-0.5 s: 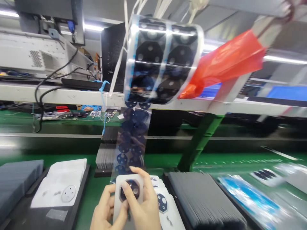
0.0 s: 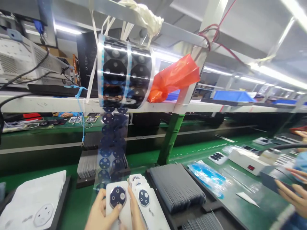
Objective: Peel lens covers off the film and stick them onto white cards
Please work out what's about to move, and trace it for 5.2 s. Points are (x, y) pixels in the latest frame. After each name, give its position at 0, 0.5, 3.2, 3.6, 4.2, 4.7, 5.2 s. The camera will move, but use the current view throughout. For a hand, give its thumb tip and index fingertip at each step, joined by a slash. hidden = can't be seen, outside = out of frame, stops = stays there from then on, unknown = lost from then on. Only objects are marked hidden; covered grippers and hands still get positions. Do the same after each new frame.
stack of white cards with lens covers: (147, 204) (144, 208) (136, 219) (131, 208) (132, 197) (135, 226) outside
white card: (119, 208) (153, 215) hidden hidden hidden hidden hidden
round black lens cover: (118, 197) (151, 199) hidden hidden hidden hidden hidden
right hand: (119, 213)/(127, 183) (144, 218)/(150, 194) (136, 220)/(145, 190) (131, 216)/(140, 187) (129, 217)/(137, 182) outside/(147, 200) outside/(172, 225)

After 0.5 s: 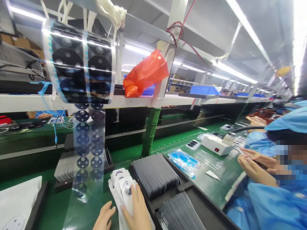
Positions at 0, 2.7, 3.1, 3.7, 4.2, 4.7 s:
stack of white cards with lens covers: (127, 199) (116, 211) (113, 202) (114, 192) (115, 218) (126, 223)
right hand: (126, 209)/(132, 186) (116, 212)/(127, 183) (112, 210)/(122, 180) (110, 210)/(119, 176) outside/(128, 192) outside/(149, 209)

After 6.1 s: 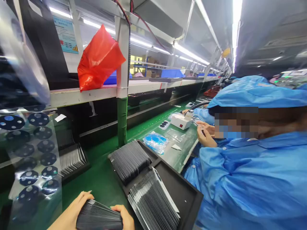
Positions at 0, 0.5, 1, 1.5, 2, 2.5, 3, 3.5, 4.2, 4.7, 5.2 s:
stack of white cards with lens covers: (99, 217) (97, 228) (193, 202) (184, 183) (177, 184) (170, 183) (162, 178) (158, 176) (157, 182) (157, 182) hidden
left hand: outside/(94, 199) outside/(91, 212) (155, 194)/(167, 169) (167, 186)/(172, 169) (170, 184)/(172, 164) (158, 172)/(155, 164) (151, 176)/(152, 171) (147, 196)/(148, 184) (145, 200)/(145, 186) (120, 189)/(120, 180) (110, 162)/(106, 161)

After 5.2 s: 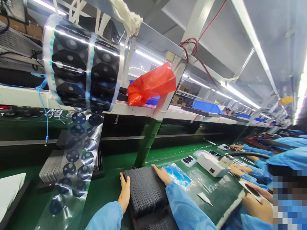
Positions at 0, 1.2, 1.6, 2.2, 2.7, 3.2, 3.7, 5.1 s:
left hand: (127, 177)/(121, 174) (130, 177)/(122, 173) (129, 181)/(121, 177) outside outside outside/(16, 198) (32, 218)/(50, 212) outside/(58, 221)

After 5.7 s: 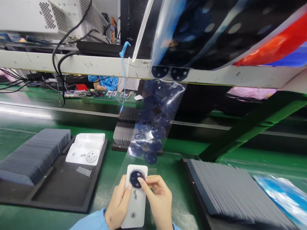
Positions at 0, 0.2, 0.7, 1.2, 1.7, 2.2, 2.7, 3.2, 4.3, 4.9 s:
white card: (135, 195) (135, 196) (134, 199) (134, 199) (136, 197) (137, 198) (133, 187) (137, 200) (137, 204) (136, 204)
round black lens cover: (137, 178) (137, 178) (136, 179) (134, 179) (136, 180) (137, 182) (123, 216) (141, 183) (138, 184) (138, 184)
left hand: (131, 182)/(134, 178) (132, 182)/(134, 178) (132, 184)/(134, 181) (134, 185)/(133, 180) (132, 188)/(127, 169) (137, 192)/(130, 172) (136, 184)/(125, 164) (138, 192)/(132, 170) (141, 195)/(137, 173) (139, 197)/(136, 173)
right hand: (140, 179)/(146, 184) (141, 180)/(145, 184) (137, 182)/(143, 184) (138, 181)/(144, 177) (141, 185)/(141, 185) (138, 182)/(140, 180) (129, 207)/(130, 210) (139, 182)/(143, 179) (137, 183)/(141, 180) (137, 183)/(141, 181)

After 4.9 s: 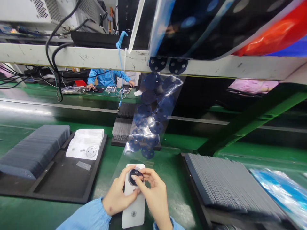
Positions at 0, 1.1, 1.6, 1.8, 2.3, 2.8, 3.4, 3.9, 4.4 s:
white card: (134, 195) (137, 191) (130, 185) (133, 183) (160, 181) (167, 185) stops
round black lens cover: (136, 176) (138, 178) (131, 177) (134, 176) (160, 173) (163, 177) stops
roll of clear film with lens covers: (154, 113) (154, 113) (154, 113) (154, 113) (154, 113) (152, 121) (150, 125) (145, 124) (149, 125)
left hand: (137, 188)/(134, 166) (135, 184)/(129, 163) (125, 174)/(124, 160) (123, 171)/(124, 160) (90, 155)/(88, 142) (90, 153)/(91, 146) (89, 161)/(91, 145) (89, 160)/(88, 145) (86, 150)/(81, 147)
right hand: (134, 176)/(138, 174) (137, 173)/(141, 167) unknown

